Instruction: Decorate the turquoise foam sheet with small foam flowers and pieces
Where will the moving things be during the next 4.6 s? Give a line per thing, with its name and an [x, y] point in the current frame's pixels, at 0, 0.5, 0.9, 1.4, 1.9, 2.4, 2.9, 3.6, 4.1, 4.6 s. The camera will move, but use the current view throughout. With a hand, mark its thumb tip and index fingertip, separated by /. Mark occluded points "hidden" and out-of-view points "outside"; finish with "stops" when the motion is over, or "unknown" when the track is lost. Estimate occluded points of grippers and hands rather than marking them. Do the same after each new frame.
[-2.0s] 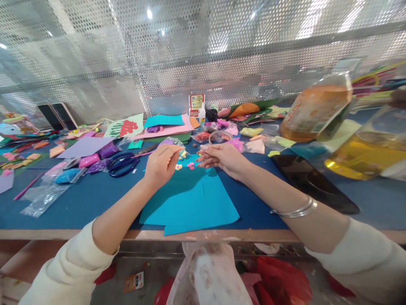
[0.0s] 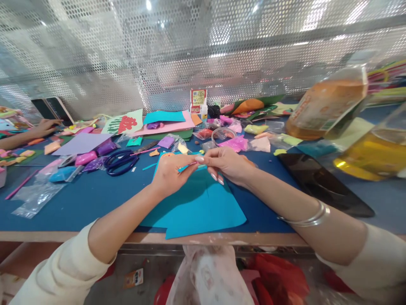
left hand: [200, 163]/[203, 162] [187, 153]/[188, 150] [198, 165]/[202, 163] [196, 162]/[198, 160] [198, 162]/[194, 164] [187, 154]/[193, 144] [191, 158]/[182, 167] [193, 160]/[193, 160] [196, 163]/[192, 161] [193, 160]/[195, 159]
right hand: [197, 158]/[207, 168] [201, 145]/[200, 157] [201, 156]/[201, 168] [196, 152]/[203, 166] [197, 149]/[204, 163] [200, 147]/[206, 152] [202, 143]/[209, 160] [202, 143]/[216, 157] [198, 154]/[203, 159] [198, 154]/[204, 164]

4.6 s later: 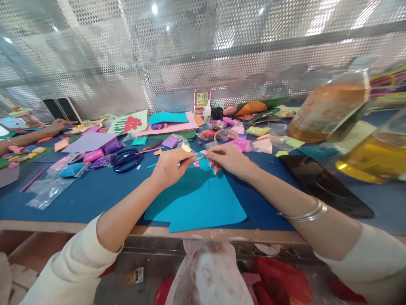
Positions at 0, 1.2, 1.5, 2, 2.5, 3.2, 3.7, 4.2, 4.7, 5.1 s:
left hand: [197, 158]/[198, 157] [197, 161]/[197, 161] [197, 161]/[199, 159] [197, 162]/[196, 161] [195, 160]/[195, 158] [200, 165]/[201, 163] [194, 177]/[203, 166] [197, 179]/[205, 164] [198, 180]/[207, 161] [196, 178]/[205, 164]

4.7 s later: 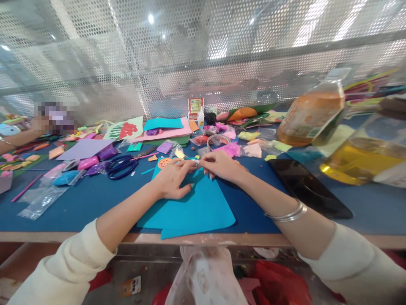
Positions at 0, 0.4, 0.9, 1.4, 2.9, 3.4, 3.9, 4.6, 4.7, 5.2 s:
small bag of bright pink clay: [231, 150] [231, 150] [231, 150] [231, 150] [231, 150] [231, 150] [231, 150] [231, 150] [231, 150] [221, 146]
left hand: [190, 185]/[199, 166] [189, 183]/[197, 169] [189, 174]/[193, 172] [188, 170]/[191, 168] [185, 163]/[191, 150] unknown
right hand: [200, 163]/[205, 170] [200, 162]/[204, 169] [197, 160]/[201, 167] [194, 166]/[200, 168] [195, 164]/[204, 170] [194, 160]/[204, 167] [195, 150]/[199, 158] [207, 145]/[202, 152] [221, 140]/[217, 137] [225, 147]/[234, 149]

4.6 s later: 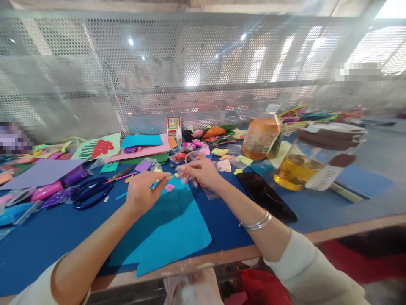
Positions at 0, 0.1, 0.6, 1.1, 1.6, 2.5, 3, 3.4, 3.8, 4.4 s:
small bag of bright pink clay: [202, 168] [202, 168] [197, 164] [197, 157] [179, 177] [178, 184] [183, 175] [202, 159] [199, 167] [209, 166]
left hand: [168, 177]/[168, 176] [164, 173]/[161, 173] [153, 167]/[159, 158] [163, 174]/[166, 172] [170, 180]/[175, 173] [174, 184]/[176, 182] [164, 177]/[166, 177] [165, 178]/[164, 182] [173, 184]/[172, 183] [176, 187]/[174, 186]
right hand: [183, 166]/[180, 172] [196, 160]/[192, 156] [201, 164]/[209, 165] [197, 161]/[196, 153] [179, 176]/[174, 174] [180, 183]/[177, 183] [183, 171]/[183, 172] [197, 161]/[197, 160] [190, 167]/[189, 162] [173, 176]/[172, 177]

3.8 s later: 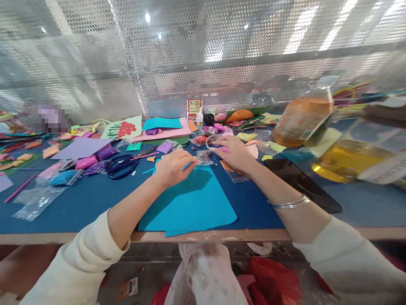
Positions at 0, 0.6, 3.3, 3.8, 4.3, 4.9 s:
small bag of bright pink clay: [223, 150] [235, 151] stops
right hand: [213, 149]/[211, 145] [198, 155]/[195, 157] [207, 148]/[203, 148] [214, 142]/[210, 143] [208, 160]/[206, 161] [214, 155]/[205, 152]

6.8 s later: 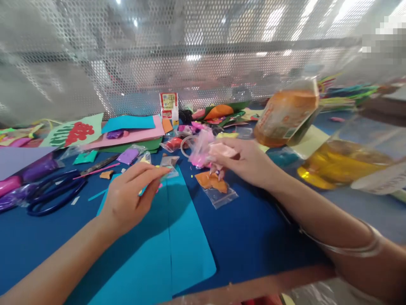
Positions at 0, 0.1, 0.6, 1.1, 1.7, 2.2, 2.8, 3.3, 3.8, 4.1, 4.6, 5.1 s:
small bag of pale peach clay: [216, 152] [212, 163] [200, 187] [194, 188] [197, 183] [185, 176] [188, 199] [190, 196] [198, 193] [191, 187] [195, 206] [196, 177]
left hand: [159, 177]/[171, 170] [164, 180]/[174, 175] [179, 197]/[184, 196] [176, 188]/[172, 192] [174, 192]/[182, 187] [170, 188]/[172, 189] [187, 210]/[191, 215] [178, 202]/[179, 212] [179, 209]/[187, 204] [175, 198]/[174, 188] [186, 210]/[187, 199] [163, 186]/[167, 186]
right hand: [213, 153]/[211, 154] [202, 167]/[205, 173] [194, 192]/[188, 187] [193, 194]/[198, 195] [191, 182]/[199, 196] [196, 177]/[200, 171] [191, 225]/[200, 220] unknown

